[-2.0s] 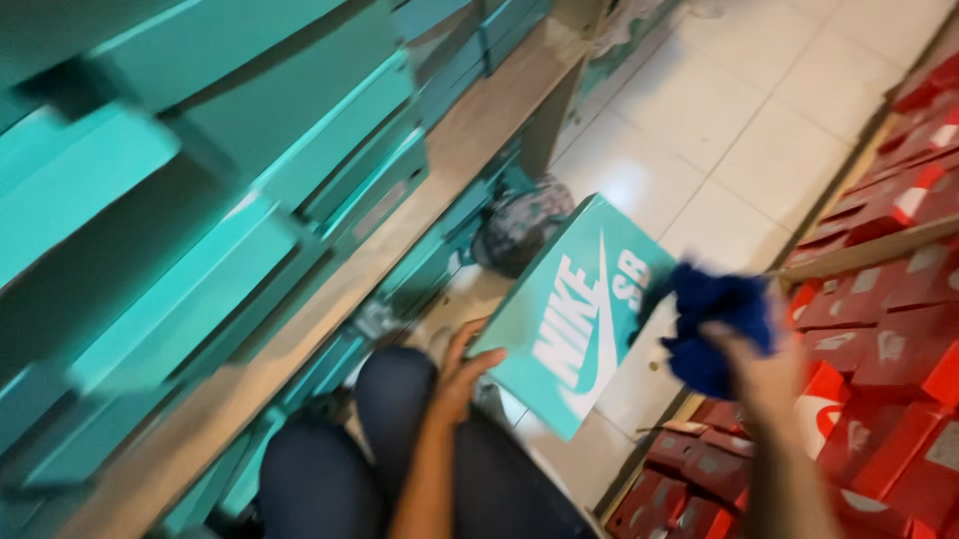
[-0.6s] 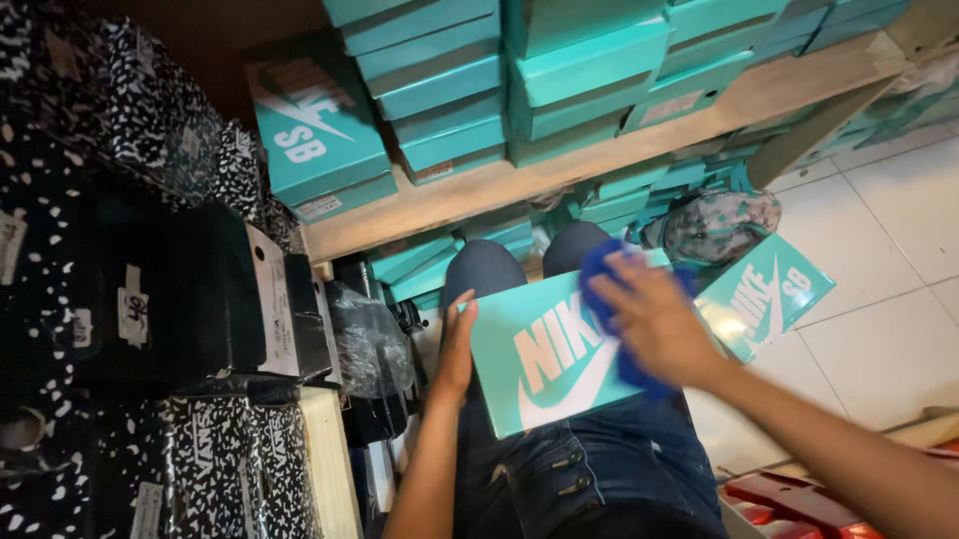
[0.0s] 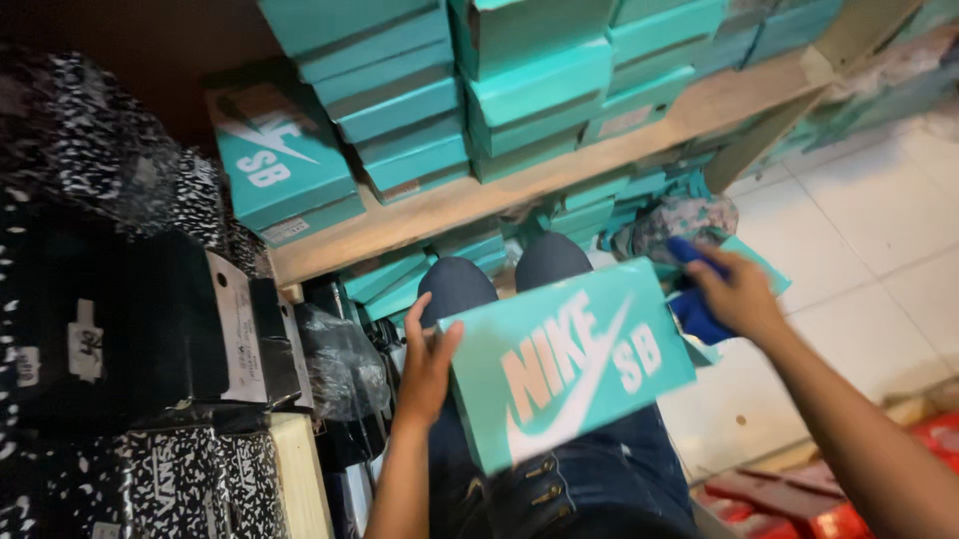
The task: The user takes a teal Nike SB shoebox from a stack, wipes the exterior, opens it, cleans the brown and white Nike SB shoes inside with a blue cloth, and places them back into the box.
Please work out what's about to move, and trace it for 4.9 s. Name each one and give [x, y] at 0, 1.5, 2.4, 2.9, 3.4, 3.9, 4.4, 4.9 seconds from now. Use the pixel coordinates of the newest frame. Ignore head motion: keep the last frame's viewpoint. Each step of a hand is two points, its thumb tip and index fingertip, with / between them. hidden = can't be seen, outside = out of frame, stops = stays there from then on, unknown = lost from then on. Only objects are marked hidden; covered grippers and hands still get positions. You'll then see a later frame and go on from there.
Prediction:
teal Nike SB shoebox: [569, 362] [554, 320] [566, 339] [601, 410] [606, 419] [539, 415] [483, 365] [582, 369]
blue cloth: [698, 299] [657, 249] [752, 254] [643, 318] [610, 362] [593, 375] [532, 348] [648, 412]
left hand: [455, 334]/[431, 304] [471, 356]/[505, 354] [557, 445]/[453, 323] [584, 524]/[649, 479] [622, 527]/[676, 514] outside/[661, 477] [650, 467]/[693, 401] [542, 432]/[606, 262]
right hand: [693, 273]/[698, 252] [665, 261]/[673, 231] [787, 242]/[776, 222] [641, 333]/[620, 304] [623, 367]/[602, 327] [633, 420]/[605, 375] [650, 471]/[562, 407] outside/[678, 533]

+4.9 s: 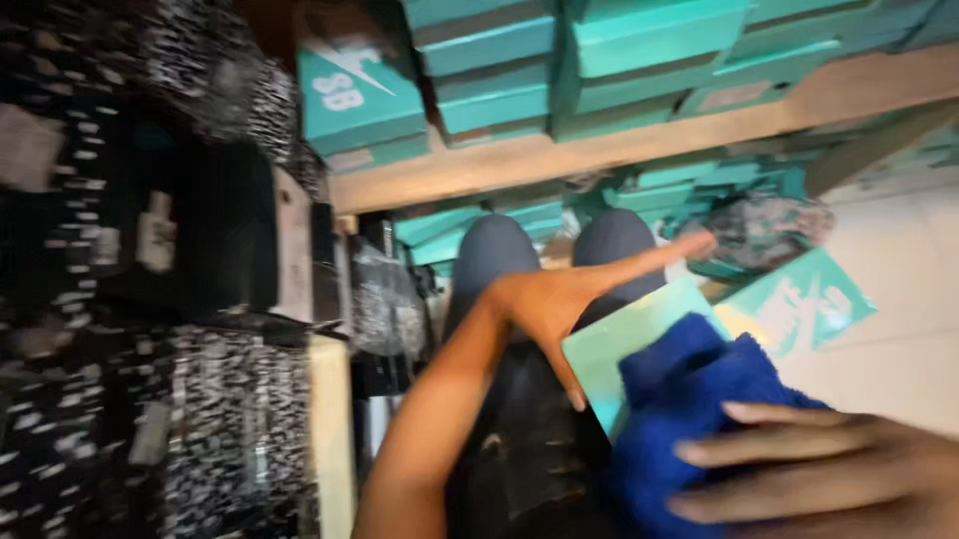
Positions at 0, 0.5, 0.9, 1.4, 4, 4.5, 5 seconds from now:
teal Nike SB shoebox: [637, 359] [718, 467] [771, 418] [647, 420] [544, 277] [563, 290] [565, 303]
blue cloth: [704, 419] [751, 367] [750, 278] [703, 323] [536, 287] [536, 287] [555, 310]
left hand: [580, 415]/[687, 249] [606, 398]/[636, 366] [742, 533]/[846, 481] [624, 477]/[778, 392] [450, 270]/[448, 270] [455, 270]/[449, 274] [452, 301]/[450, 287]
right hand: outside [595, 319]/[625, 296] [627, 276]/[572, 285] [647, 310]/[625, 308] unknown

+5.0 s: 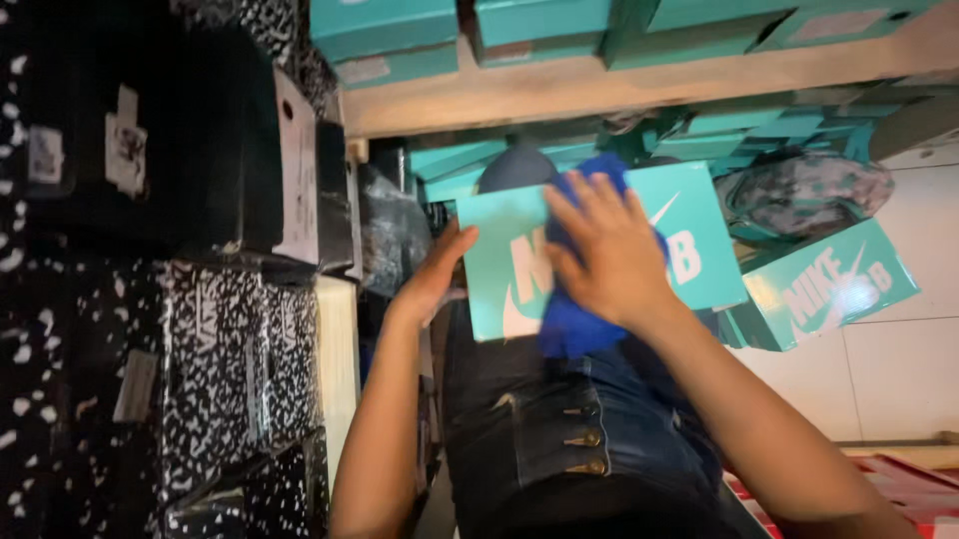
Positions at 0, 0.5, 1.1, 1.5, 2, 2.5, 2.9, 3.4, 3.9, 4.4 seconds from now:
teal Nike SB shoebox: [599, 252] [584, 260] [664, 262] [655, 241] [609, 240] [600, 226] [610, 270] [591, 251] [575, 280] [581, 265]
blue cloth: [596, 262] [729, 302] [794, 358] [773, 349] [759, 319] [765, 217] [789, 314] [773, 217] [713, 228] [837, 246]
left hand: [474, 239]/[470, 223] [489, 195]/[475, 188] [699, 144]/[682, 115] [739, 130]/[715, 115] [548, 82]/[546, 47] [451, 223]/[436, 181] [373, 237]/[445, 199] [450, 287]/[437, 233] [541, 290]/[491, 184] [646, 399]/[627, 243]
right hand: [557, 253]/[555, 195] [736, 253]/[728, 268] [758, 272]/[711, 287] [754, 276]/[707, 271] [741, 253]/[712, 258] [730, 176]/[726, 138] [761, 270]/[774, 207] [710, 169]/[755, 97] [679, 157]/[668, 146] [900, 188]/[882, 225]

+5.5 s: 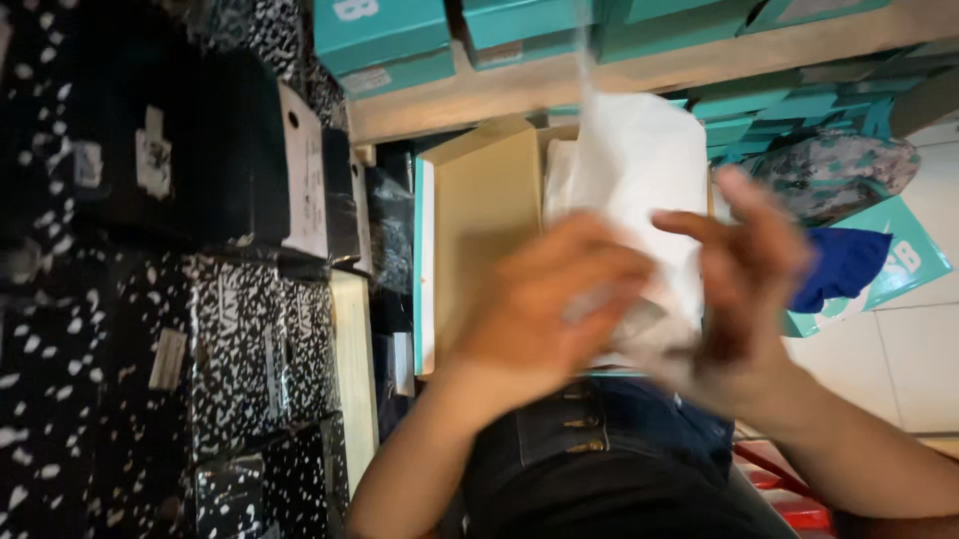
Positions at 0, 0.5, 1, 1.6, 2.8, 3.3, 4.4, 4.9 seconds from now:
brown and white sneaker: hidden hidden hidden [693, 275] [693, 275] [693, 275] [693, 275] [649, 255]
white tissue paper: [629, 225] [636, 236] [762, 253] [692, 253] [615, 264] [492, 256] [509, 253] [488, 246]
left hand: [632, 294]/[642, 285] [599, 285]/[603, 254] [657, 376]/[687, 277] [583, 335]/[629, 242] [557, 128]/[563, 101] [502, 125]/[489, 141] [462, 184]/[463, 144] [609, 172]/[632, 122]
right hand: [625, 374]/[717, 242] [686, 255]/[690, 147] outside [930, 236]/[934, 192] [482, 394]/[513, 372] [502, 392]/[516, 379] [460, 409]/[471, 376] [682, 337]/[681, 313]

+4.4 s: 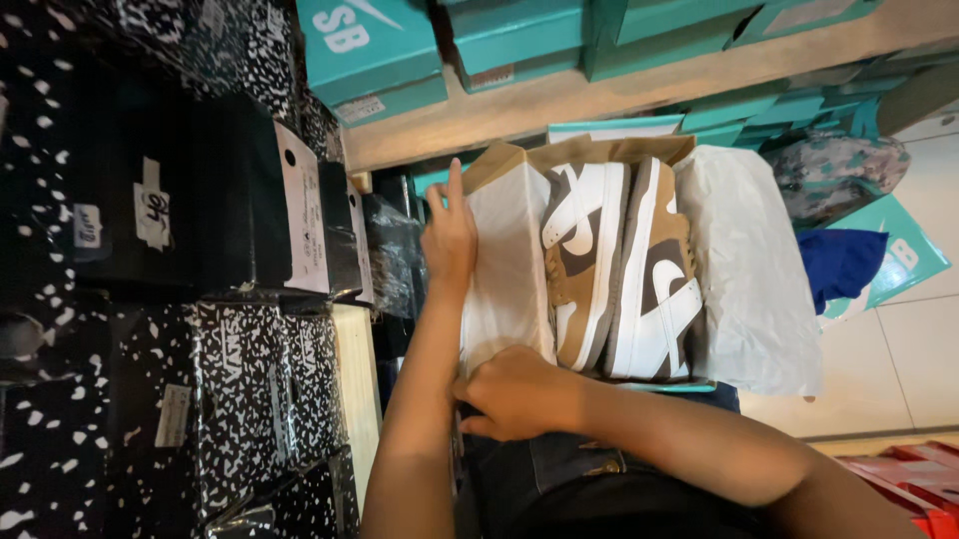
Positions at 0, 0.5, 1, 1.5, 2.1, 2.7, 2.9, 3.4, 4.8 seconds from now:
brown and white sneaker: [655, 273] [653, 276] [659, 271] [741, 276] [625, 112] [359, 52] [358, 50] [351, 27] [351, 27]
brown and white sneaker: [580, 262] [580, 262] [580, 262] [580, 262] [580, 262] [580, 262] [580, 262] [583, 266] [688, 203]
white tissue paper: [506, 277] [486, 278] stops
left hand: [456, 208]/[455, 169] [604, 199]/[624, 150] [678, 314]/[613, 240] [647, 290]/[614, 245] [626, 315]/[573, 206] [328, 102]/[377, 68] [312, 80]/[348, 48] [553, 243]/[550, 214] [558, 299]/[584, 259]
right hand: [466, 441]/[475, 405] [687, 360]/[684, 333] [665, 357]/[652, 317] [852, 337]/[854, 321] [659, 321]/[637, 265] [642, 291]/[628, 283] [608, 282]/[605, 254] [561, 281]/[561, 242] [948, 146]/outside

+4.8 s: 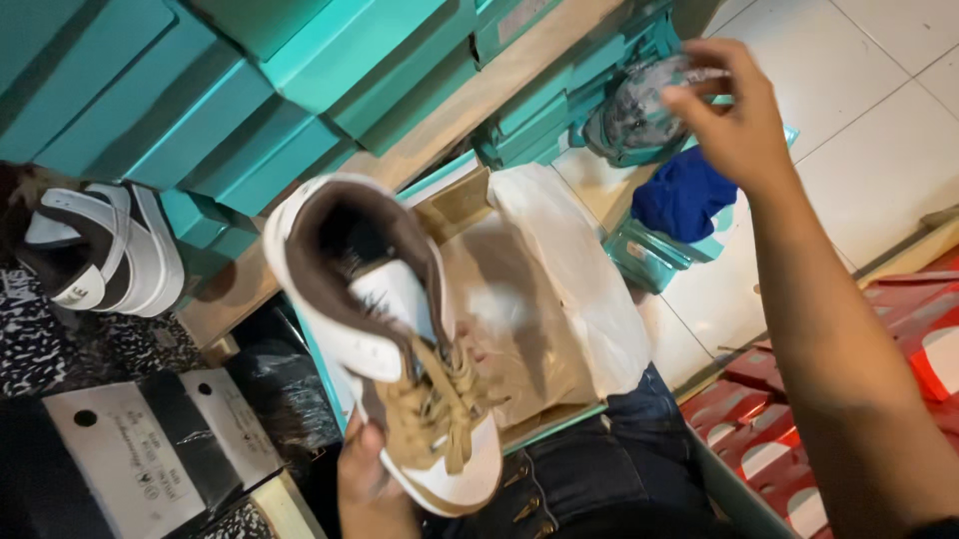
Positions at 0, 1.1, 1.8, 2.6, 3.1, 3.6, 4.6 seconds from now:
blue cloth: [685, 195] [257, 262] outside [336, 418] outside outside outside
brown and white sneaker: [393, 344] [414, 387] [217, 399] [368, 387] [325, 360] [301, 343] [415, 382]
left hand: [374, 441]/[403, 367] [398, 417]/[341, 348] [264, 480]/[230, 424] [324, 452]/[357, 398] [353, 425]/[319, 393] [322, 411]/[302, 380] [403, 426]/[396, 362]
right hand: [662, 107]/[683, 62] [377, 263]/[324, 192] [328, 511]/[234, 479] [431, 318]/[354, 215] outside outside outside/[243, 464]

